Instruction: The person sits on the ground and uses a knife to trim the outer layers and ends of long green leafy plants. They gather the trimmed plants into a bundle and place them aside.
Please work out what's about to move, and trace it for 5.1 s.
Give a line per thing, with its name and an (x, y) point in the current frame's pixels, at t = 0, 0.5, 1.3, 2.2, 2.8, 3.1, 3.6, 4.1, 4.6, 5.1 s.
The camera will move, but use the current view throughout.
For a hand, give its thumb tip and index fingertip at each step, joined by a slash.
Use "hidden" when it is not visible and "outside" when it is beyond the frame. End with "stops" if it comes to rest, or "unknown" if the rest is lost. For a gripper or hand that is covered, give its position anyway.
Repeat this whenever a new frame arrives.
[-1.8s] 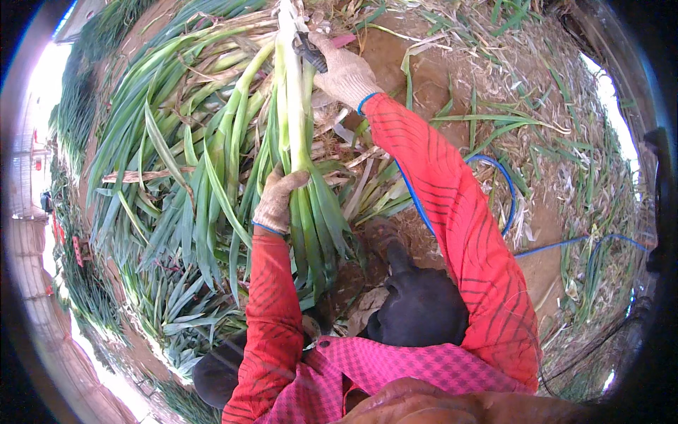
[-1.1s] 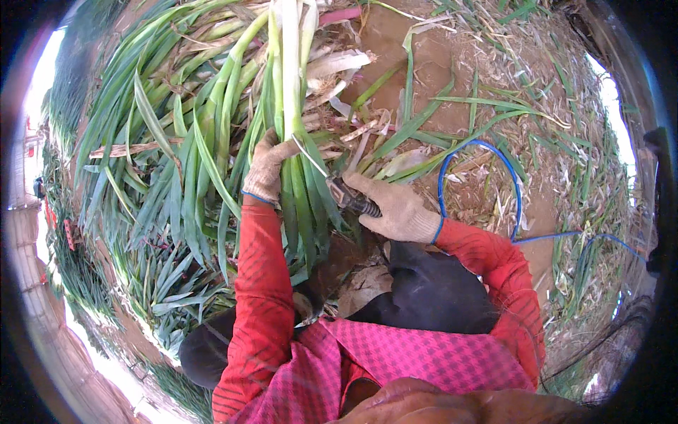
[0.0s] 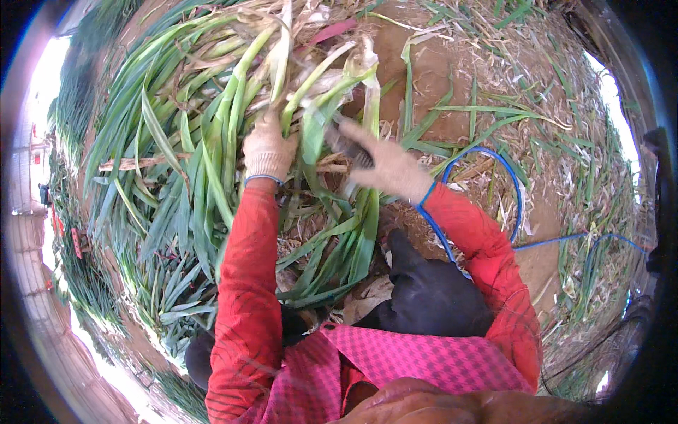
knife-like air tool with metal tip: (344, 143) (380, 206) (371, 109) (393, 196) (361, 185) (342, 150) (322, 48) (352, 139) (344, 130) (360, 124)
slender leek: (289, 109) (339, 150) (343, 161) (338, 167) (334, 136) stops
leek with long curved white stalk: (276, 90) (276, 90) (276, 90) (276, 90) (305, 127) (301, 124) (309, 134) (313, 138) (364, 173) (385, 170)
leek with yellow-green stalk: (234, 101) (234, 101) (234, 101) (234, 101) (234, 101) (234, 101) (234, 101) (234, 101) (234, 101) (269, 120)
left hand: (294, 132)/(274, 114) (350, 172)/(330, 161) (351, 178)/(333, 173) (349, 187)/(323, 179) (317, 145)/(315, 137) (317, 151)/(314, 145) (325, 164)/(317, 152) (326, 166)/(322, 160) (367, 204)/(351, 194) (270, 151)/(250, 137)
right hand: (357, 176)/(348, 127) (393, 234)/(380, 184) (377, 138)/(377, 95) (404, 220)/(395, 178) (375, 210)/(365, 162) (356, 177)/(344, 128) (327, 81)/(328, 35) (363, 168)/(352, 117) (356, 165)/(348, 111) (364, 157)/(364, 105)

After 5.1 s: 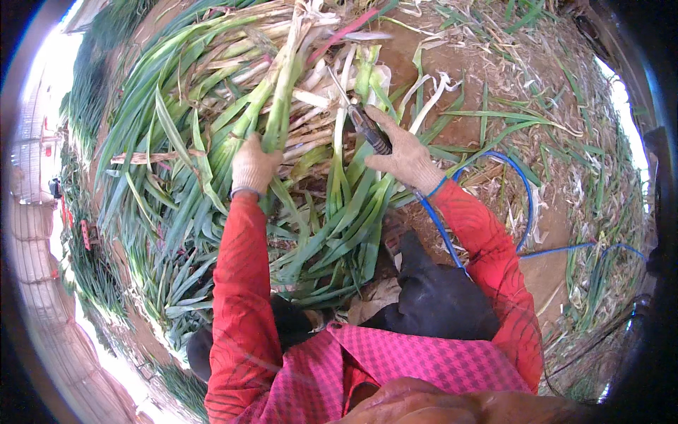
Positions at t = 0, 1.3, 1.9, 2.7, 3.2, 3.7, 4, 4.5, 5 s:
knife-like air tool with metal tip: (367, 127) (318, 52) (328, 83) (355, 136) (357, 204) (341, 176) (340, 135) (310, 63) (315, 60)
leek with yellow-green stalk: (276, 122) (307, 139) (339, 149) (371, 148) stops
large leek with fanned leaves: (243, 125) (243, 125) (243, 125) (279, 154) (303, 147) (303, 144) (306, 143) (303, 138) (300, 147)
left hand: (279, 153)/(259, 139) (316, 163)/(314, 150) (354, 176)/(335, 164) (292, 171)/(282, 159) (301, 164)/(301, 149) (295, 157)/(296, 151) (300, 157)/(298, 154) (303, 160)/(297, 157) (292, 159)/(303, 158)
right hand: (370, 160)/(371, 108) (320, 83)/(321, 40) (332, 120)/(329, 65) (363, 174)/(360, 119) (372, 229)/(357, 188) (354, 196)/(341, 154) (351, 162)/(344, 119) (325, 90)/(316, 48) (326, 88)/(319, 44)

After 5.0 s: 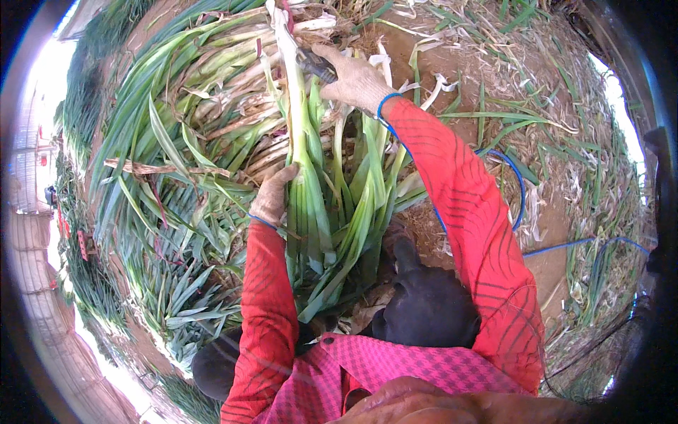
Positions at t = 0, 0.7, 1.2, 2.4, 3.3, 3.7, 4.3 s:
knife-like air tool with metal tip: (315, 65) (361, 196) (336, 123) (338, 137) (361, 121) (363, 110) (362, 202)
blue air hose: (501, 156) (502, 161) (446, 205) (492, 152) (497, 151) (503, 156) (497, 162)
large leek with fanned leaves: (302, 154) (306, 168) (362, 186) (354, 185) stops
thin leeks with pinkish tips: hidden hidden hidden (228, 133) (279, 98) stops
leek with long straight white stalk: hidden hidden hidden (166, 92) (186, 70) (252, 84) (305, 164)
left hand: (292, 166)/(303, 165) (289, 163)/(295, 165) (361, 211)/(341, 196) (238, 211)/(216, 208) (183, 80)/(171, 74) (277, 81)/(269, 92) (318, 190)/(311, 182)
right hand: (326, 93)/(318, 49) (379, 222)/(360, 175) (354, 157)/(331, 97) (354, 166)/(336, 108) (368, 154)/(363, 101) (365, 146)/(368, 89) (374, 233)/(361, 180)

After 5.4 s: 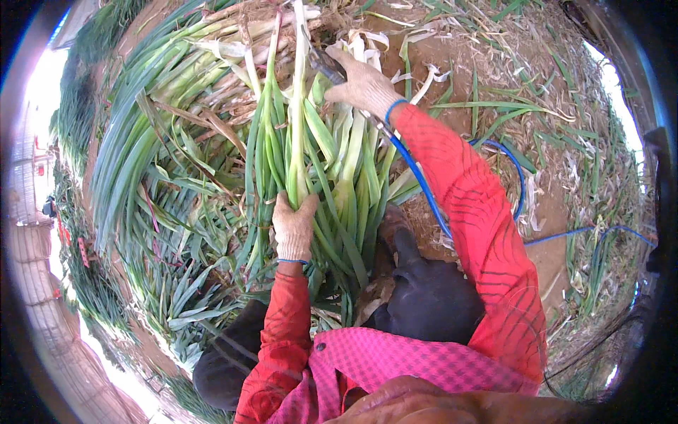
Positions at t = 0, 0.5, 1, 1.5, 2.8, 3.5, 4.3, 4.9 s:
knife-like air tool with metal tip: (327, 68) (338, 63) (315, 113) (315, 133) (330, 134) (335, 158) (330, 149) (327, 176)
blue air hose: (500, 146) (502, 147) (494, 144) (488, 146) stops
thin leeks with pinkish tips: (269, 93) (269, 93) (269, 105) (268, 123) (275, 160) (270, 156) (273, 155) (272, 144)
left hand: (314, 194)/(297, 188) (309, 197)/(285, 193) (279, 124)/(255, 117) (283, 143)/(258, 142) (285, 174)/(282, 172) (273, 164)/(273, 165) (279, 173)/(266, 162) (283, 156)/(278, 144)
right hand: (329, 96)/(332, 51) (341, 91)/(340, 48) (320, 149)/(318, 100) (325, 168)/(317, 119) (340, 165)/(328, 113) (353, 189)/(332, 138) (345, 180)/(329, 129) (342, 208)/(326, 156)

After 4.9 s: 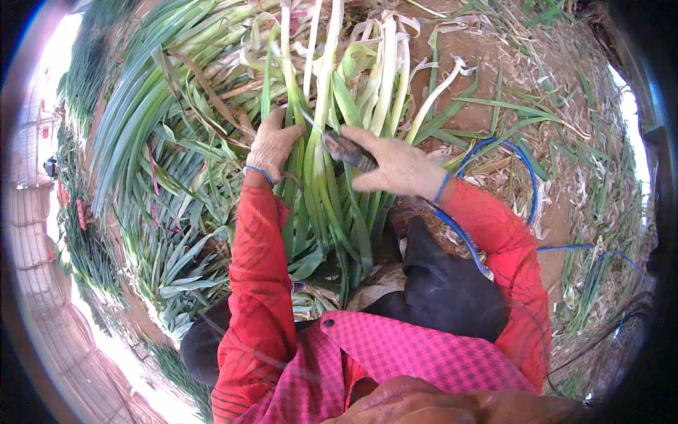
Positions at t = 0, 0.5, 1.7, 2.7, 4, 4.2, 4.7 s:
knife-like air tool with metal tip: (347, 152) (341, 150) (376, 31) (379, 69) (371, 138) (365, 146) (352, 132)
thin leeks with pinkish tips: (295, 111) (293, 113) (306, 95) hidden hidden hidden hidden
leek with long straight white stalk: (317, 138) (317, 138) (328, 125) hidden hidden hidden hidden
left hand: (303, 126)/(298, 114) (291, 127)/(285, 112) (339, 124)/(300, 104) (324, 112)/(311, 97) (308, 111)/(303, 108) (296, 108)/(293, 106) (311, 116)/(301, 113)
right hand: (358, 186)/(348, 131) (358, 185)/(341, 132) (370, 62)/(385, 17) (373, 101)/(384, 57) (380, 171)/(381, 112) (364, 178)/(363, 117) (355, 167)/(358, 110)

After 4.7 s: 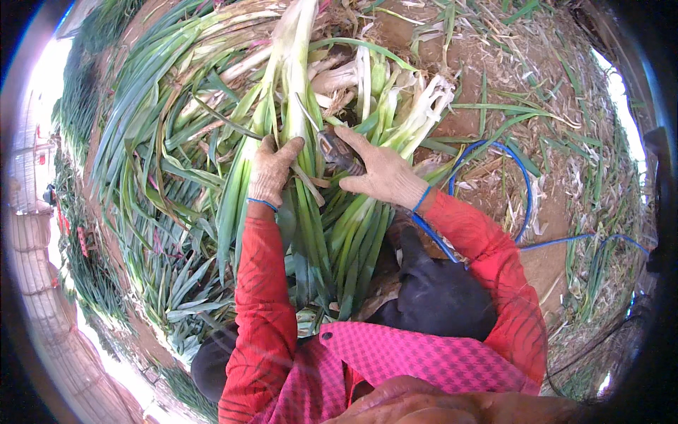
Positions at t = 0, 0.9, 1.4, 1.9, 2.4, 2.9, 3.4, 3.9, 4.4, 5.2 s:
knife-like air tool with metal tip: (339, 152) (338, 32) (345, 37) (351, 90) (332, 143) (329, 147) (305, 49) (312, 41) (316, 76) (342, 97)
blue air hose: (503, 147) (508, 147) (509, 148) (504, 148) (498, 147) (492, 146) (503, 146) (505, 145) (497, 144) (439, 110)
thick leek with broad leaves: (298, 125) (310, 126) (317, 129) (349, 107) (349, 107) (349, 107) (349, 107) (349, 107) hidden hidden
leek with loose pale sheath: (256, 127) (256, 127) (256, 127) (266, 108) (275, 134) (275, 135) (284, 144) (295, 146) (357, 168) (343, 164)
untrimmed leek with dirty stalk: hidden hidden hidden hidden hidden hidden hidden hidden (193, 29) (215, 26)
left hand: (299, 139)/(289, 135) (312, 154)/(297, 140) (321, 151)/(310, 140) (284, 134)/(270, 124) (290, 145)/(276, 139) (287, 150)/(266, 145) (298, 162)/(281, 157) (305, 165)/(293, 155) (358, 197)/(340, 185) (237, 36)/(206, 37)
right hand: (345, 185)/(343, 129) (334, 60)/(349, 21) (339, 61)/(352, 23) (357, 126)/(353, 77) (343, 181)/(335, 125) (342, 180)/(331, 127) (308, 79)/(313, 37) (315, 68)/(319, 27) (315, 107)/(321, 60) (336, 129)/(341, 85)

